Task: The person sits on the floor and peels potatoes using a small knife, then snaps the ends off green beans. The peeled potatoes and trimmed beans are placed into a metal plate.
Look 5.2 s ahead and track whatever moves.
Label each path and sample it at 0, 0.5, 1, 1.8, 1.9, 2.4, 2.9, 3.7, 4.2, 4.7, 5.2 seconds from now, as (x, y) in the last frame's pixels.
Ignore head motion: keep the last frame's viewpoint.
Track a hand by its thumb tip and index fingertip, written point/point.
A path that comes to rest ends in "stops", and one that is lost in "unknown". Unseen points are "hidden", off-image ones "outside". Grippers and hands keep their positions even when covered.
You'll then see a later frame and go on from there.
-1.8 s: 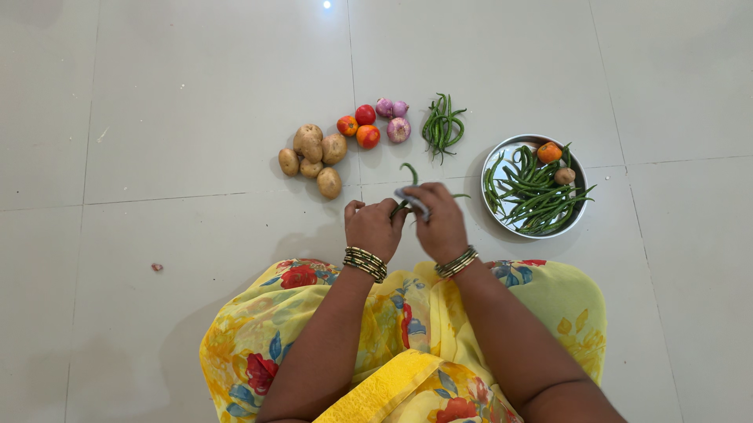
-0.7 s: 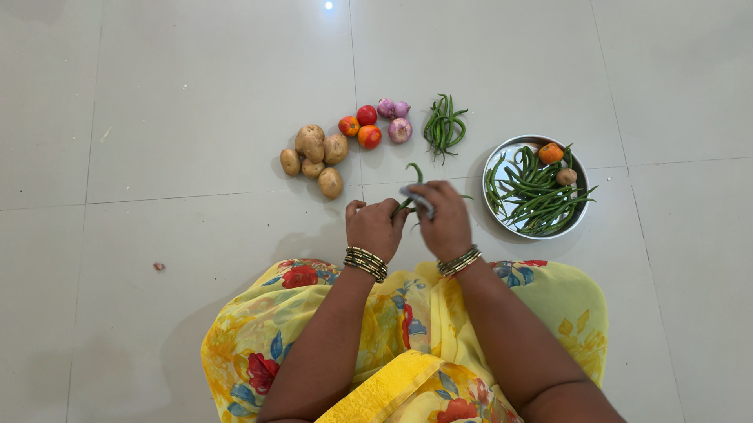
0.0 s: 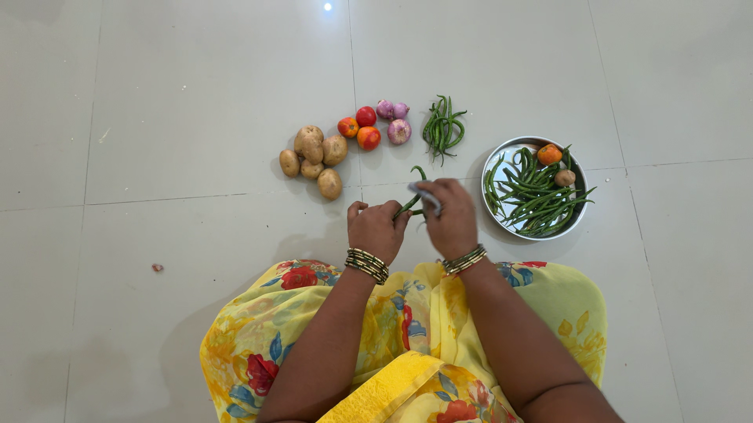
grey-blue cloth: (427, 197) (417, 202) (414, 205) (436, 194) (423, 201) (416, 206) (411, 210) (418, 204) (484, 178) (460, 188) (438, 196)
pair of long green chilies: (414, 200) (413, 199) (411, 200) (417, 202) (415, 201) (413, 200) (413, 199) (414, 201) (402, 189) (391, 178) (421, 187)
left hand: (408, 211)/(399, 217) (407, 210)/(397, 215) (405, 209)/(396, 213) (409, 212)/(399, 217) (407, 210)/(398, 216) (407, 209)/(398, 212) (402, 208)/(396, 210) (406, 210)/(397, 213) (394, 196)/(384, 205) (383, 188)/(375, 197) (412, 209)/(403, 214)
right hand: (426, 199)/(419, 184) (421, 208)/(410, 190) (417, 210)/(407, 193) (437, 196)/(428, 180) (423, 206)/(413, 189) (418, 210)/(406, 194) (412, 213)/(400, 197) (418, 208)/(407, 193) (484, 172)/(492, 159) (461, 183)/(465, 172) (431, 194)/(429, 177)

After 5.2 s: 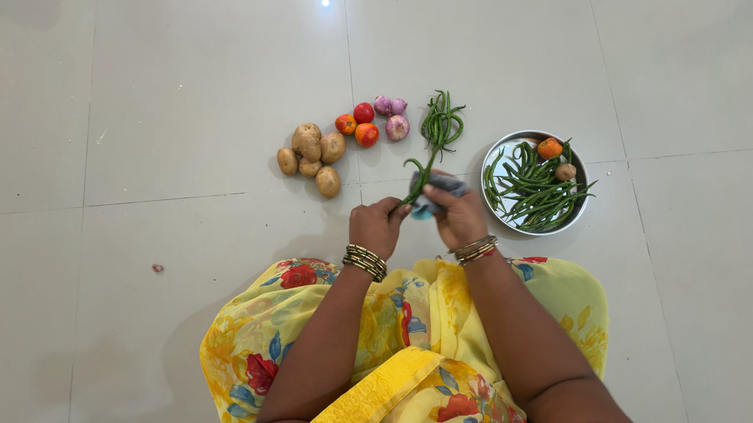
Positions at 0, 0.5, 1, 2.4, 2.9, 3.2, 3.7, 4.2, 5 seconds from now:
grey-blue cloth: (437, 192) (434, 193) (425, 199) (435, 194) (440, 191) (438, 190) (437, 192) (435, 197) (462, 109)
pair of long green chilies: (420, 182) (419, 184) (421, 184) (427, 182) (429, 182) (427, 182) (425, 185) (421, 194) (430, 119)
left hand: (411, 205)/(402, 210) (408, 207)/(399, 214) (403, 206)/(397, 213) (408, 209)/(400, 214) (409, 211)/(402, 215) (408, 210)/(399, 216) (407, 211)/(400, 216) (414, 225)/(400, 205) (417, 212)/(401, 194)
right hand: (429, 189)/(428, 172) (426, 191)/(424, 175) (409, 204)/(407, 189) (414, 202)/(417, 183) (418, 198)/(422, 180) (418, 197)/(421, 178) (418, 198)/(420, 182) (420, 200)/(422, 190) (447, 117)/(454, 110)

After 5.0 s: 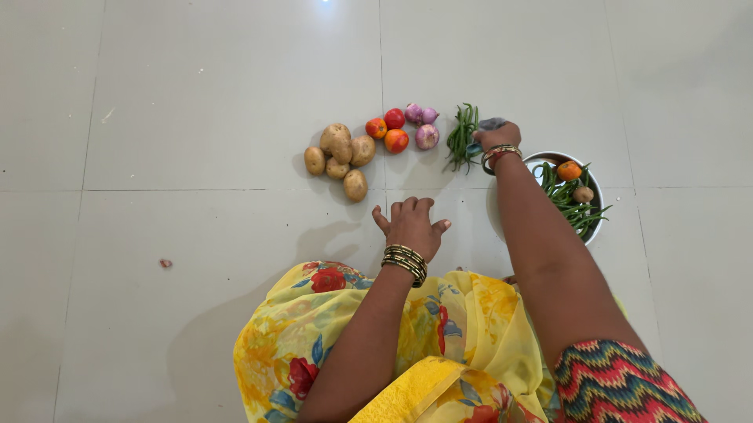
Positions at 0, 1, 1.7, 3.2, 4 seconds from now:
grey-blue cloth: (488, 127) (564, 193) (559, 182) (459, 251) (480, 215)
pair of long green chilies: (469, 135) (496, 157) stops
small bunch of green chilies: hidden hidden (554, 181) (433, 209) (435, 222)
left hand: (447, 225)/(430, 206) (442, 225)/(427, 208) (441, 223)/(426, 208) (425, 202)/(437, 204) (435, 217)/(441, 216)
right hand: (473, 133)/(480, 127) (556, 199)/(555, 190) (551, 184)/(558, 177) (436, 248)/(436, 233) (463, 210)/(466, 200)

